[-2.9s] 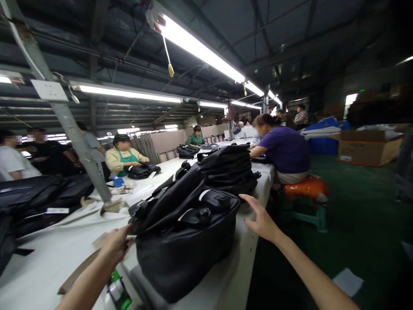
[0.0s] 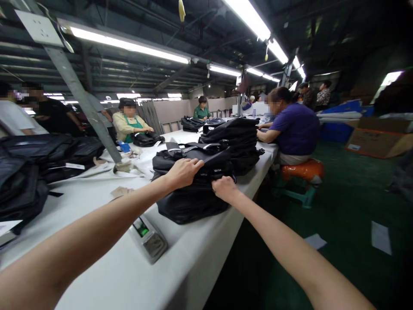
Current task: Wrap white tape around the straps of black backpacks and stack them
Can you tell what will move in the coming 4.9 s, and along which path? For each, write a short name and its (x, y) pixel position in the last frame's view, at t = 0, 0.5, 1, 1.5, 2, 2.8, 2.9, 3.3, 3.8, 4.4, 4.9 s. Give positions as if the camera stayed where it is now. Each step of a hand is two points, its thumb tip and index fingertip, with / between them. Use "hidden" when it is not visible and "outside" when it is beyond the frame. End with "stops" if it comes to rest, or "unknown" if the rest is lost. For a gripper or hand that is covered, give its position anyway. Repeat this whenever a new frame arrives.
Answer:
black backpack with white-taped straps: (192, 160) (186, 158) (182, 161) (182, 163) (184, 165) (181, 167) (180, 166) (188, 167) (185, 172) (186, 168) (184, 167)
black backpack with white-taped straps: (193, 187) (194, 186) (196, 187) (198, 191) (190, 196) stops
left hand: (195, 169)/(202, 164) (187, 172)/(199, 157) (190, 190)/(202, 160) (195, 195)/(207, 172) (195, 199)/(208, 176) (190, 203)/(201, 180) (191, 201)/(199, 176) (194, 203)/(198, 177) (196, 199)/(203, 183) (196, 181)/(198, 173) (168, 176)/(177, 177)

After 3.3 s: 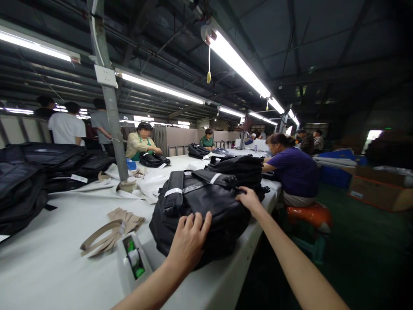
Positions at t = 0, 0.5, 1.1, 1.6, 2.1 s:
black backpack with white-taped straps: (200, 200) (196, 205) (199, 202) (199, 201) (194, 207)
left hand: (204, 243)/(212, 213) (207, 239)/(215, 221) (213, 219)/(214, 210) (190, 211)/(195, 212) (201, 288)/(206, 264)
right hand: (238, 193)/(237, 185) (224, 195)/(228, 188) (227, 185)/(230, 182) (223, 183)/(222, 180) (203, 249)/(196, 233)

